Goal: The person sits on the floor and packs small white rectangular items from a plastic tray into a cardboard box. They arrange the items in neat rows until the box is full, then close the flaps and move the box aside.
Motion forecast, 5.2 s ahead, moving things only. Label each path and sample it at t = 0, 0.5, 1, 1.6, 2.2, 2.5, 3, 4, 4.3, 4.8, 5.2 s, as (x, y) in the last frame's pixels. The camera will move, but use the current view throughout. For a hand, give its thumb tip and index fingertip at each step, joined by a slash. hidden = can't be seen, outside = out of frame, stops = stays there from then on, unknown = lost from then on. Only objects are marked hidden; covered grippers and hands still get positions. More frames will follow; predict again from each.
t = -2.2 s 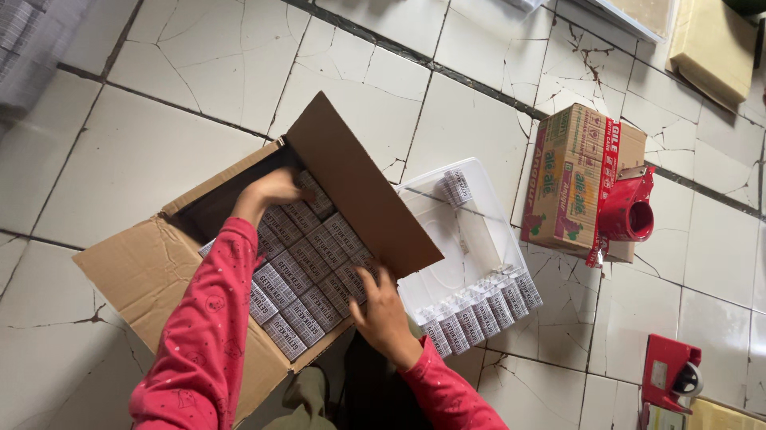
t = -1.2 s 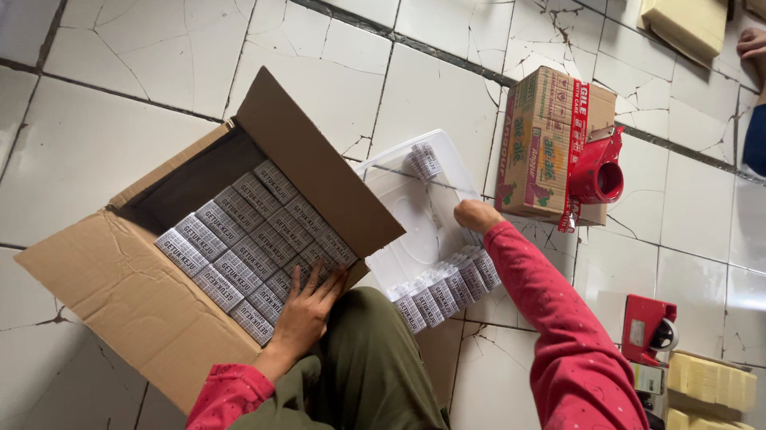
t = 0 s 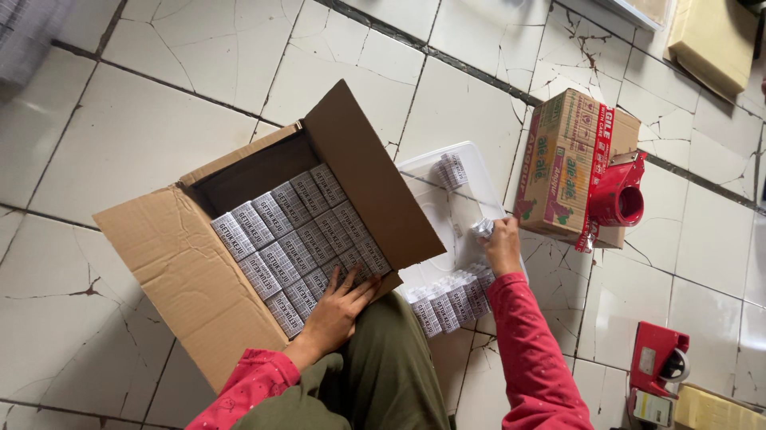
brown cardboard box: (275, 239) (281, 243) (296, 243) (294, 236) (285, 239) (281, 240) (284, 243) (291, 237) (284, 234) (281, 242) (283, 241)
stack of white packets: (483, 228) (505, 220) (226, 164) (225, 195) (214, 198) stops
stack of white packets: (488, 288) (488, 288) (488, 288) (488, 288) (488, 288) (502, 290) (278, 226) (231, 185) stops
stack of white packets: (475, 299) (475, 299) (475, 299) (475, 299) (475, 299) (475, 299) (475, 299) (475, 299) (492, 298) (364, 243) (253, 174)
left hand: (352, 314)/(379, 284) (298, 258)/(302, 227) (190, 173)/(193, 171) (190, 162)/(191, 161) (186, 173)/(194, 166) (182, 175)/(188, 167) (191, 169)/(193, 168) (204, 178)/(210, 165) (203, 176)/(209, 161) (196, 168)/(210, 160) (198, 165)/(209, 158)
right hand: (478, 241)/(491, 226) (492, 224)/(515, 209) (221, 179)/(242, 154) (217, 179)/(218, 187) (504, 260)/(503, 245) (496, 286)/(489, 273) (288, 265)/(281, 193) (479, 248)/(477, 233) (491, 300)/(479, 281) (404, 266)/(354, 192) (248, 167)/(251, 166)

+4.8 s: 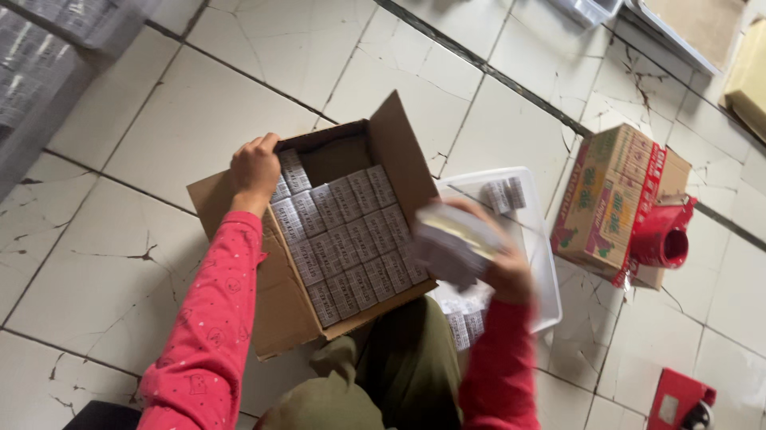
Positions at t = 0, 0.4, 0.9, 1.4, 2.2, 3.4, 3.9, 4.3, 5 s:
stack of white packets: (456, 244) (317, 165) stops
stack of white packets: (509, 319) (509, 319) (509, 319) (504, 319) (519, 311) (328, 158) stops
stack of white packets: (474, 325) (474, 325) (474, 325) (474, 325) (474, 325) (474, 325) (488, 329) (540, 287) (355, 156)
left hand: (264, 152)/(277, 145) (267, 150)/(278, 144) (294, 160)/(293, 148) (312, 144)/(305, 138) (353, 144)/(367, 141) (297, 165)/(301, 140) (302, 164)/(301, 136) (300, 169)/(308, 150) (305, 168)/(303, 139)
right hand: (493, 271)/(438, 195) (313, 157)/(313, 157) (313, 183)/(317, 169) (495, 322)/(493, 314) (513, 306)/(508, 295) (425, 265)/(423, 237) (480, 330)/(480, 315) (530, 301)/(533, 272) (347, 143)/(347, 146)

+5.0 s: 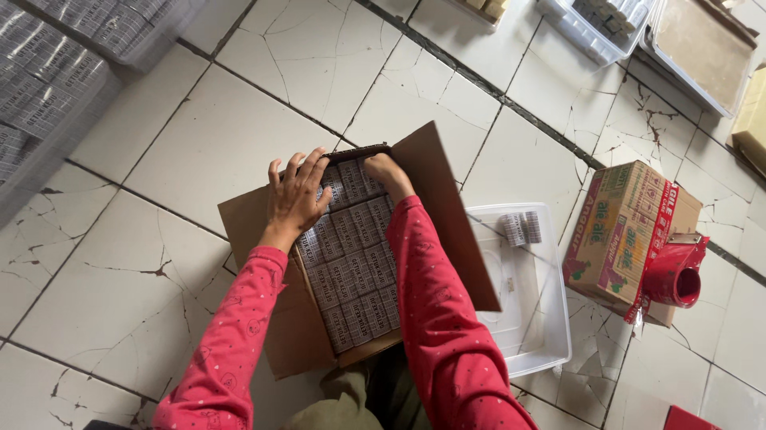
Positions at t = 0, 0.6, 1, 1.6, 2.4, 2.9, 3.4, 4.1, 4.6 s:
stack of white packets: hidden hidden (482, 361) (577, 351) (450, 232) (383, 162) stops
left hand: (327, 189)/(326, 161) (327, 200)/(330, 176) (333, 195)/(334, 174) (366, 210)/(370, 188) (372, 210)/(377, 185) (373, 212)/(378, 184) (370, 211)/(375, 187) (374, 213)/(377, 185) (406, 216)/(400, 180)
right hand: (366, 165)/(365, 167) (391, 196)/(386, 176) (479, 360)/(471, 350) (552, 311)/(547, 313) (444, 238)/(452, 225) (376, 183)/(379, 171) (401, 169)/(400, 172) (385, 180)/(386, 178) (472, 235)/(465, 221)

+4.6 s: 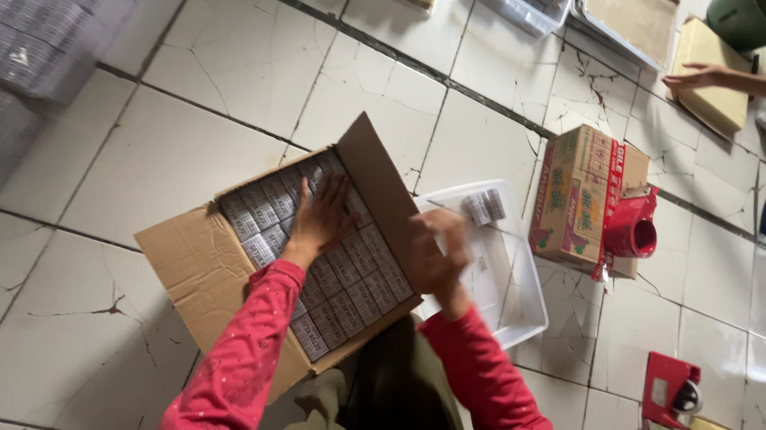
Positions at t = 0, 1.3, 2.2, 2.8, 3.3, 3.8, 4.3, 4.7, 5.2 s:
brown cardboard box: (305, 253) (305, 253) (305, 253) (305, 253) (305, 253) (305, 253) (305, 253) (298, 266) (289, 271)
stack of white packets: (445, 346) (445, 346) (443, 336) (374, 288) (356, 255) (376, 247) (376, 246) (376, 246) hidden
small bunch of white packets: (483, 207) (298, 279) hidden hidden hidden hidden hidden hidden hidden
left hand: (360, 215)/(350, 180) (295, 284)/(290, 258) (337, 322)/(318, 273) (365, 280)/(355, 253) (340, 286)/(331, 242) (366, 290)/(367, 255) (275, 210)/(236, 180) (280, 220)/(253, 193) (191, 270)/(138, 258)
right hand: (422, 223)/(411, 210) (307, 292)/(314, 280) (441, 352)/(440, 324) (390, 282)/(373, 274) (344, 269)/(360, 251) (381, 243)/(387, 230) (426, 320)/(437, 295) (396, 313)/(408, 273) (403, 308)/(393, 280)

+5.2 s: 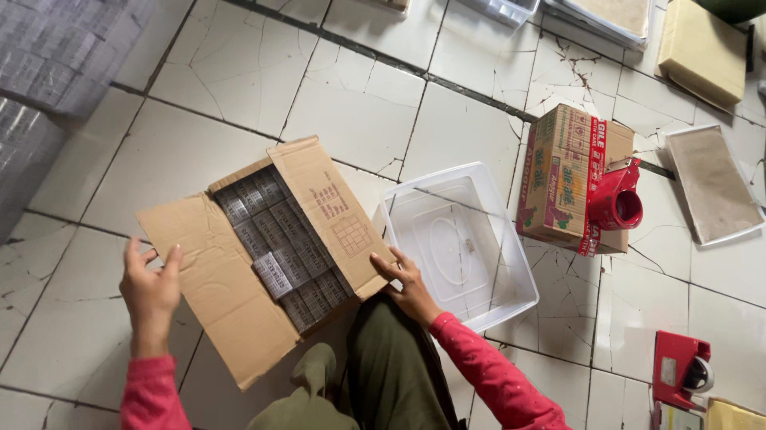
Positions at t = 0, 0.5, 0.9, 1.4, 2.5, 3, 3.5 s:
brown cardboard box: (273, 248) (294, 232) (301, 225) (303, 225) (302, 223) (376, 176) (504, 158)
clear plastic tray: (457, 248) (457, 248) (457, 248) (457, 248) (453, 251) (511, 334) (556, 353)
left hand: (183, 247)/(137, 237) (338, 268)/(326, 229) (341, 268)/(325, 228) (348, 275)/(326, 229) (343, 275)/(302, 233) (395, 227)/(385, 181) (508, 195)/(509, 159)
right hand: (387, 285)/(373, 256) (379, 280)/(362, 255) (388, 279)/(390, 248) (492, 248)/(506, 243) (528, 283)/(543, 279) (581, 403)/(584, 377) outside/(597, 422)

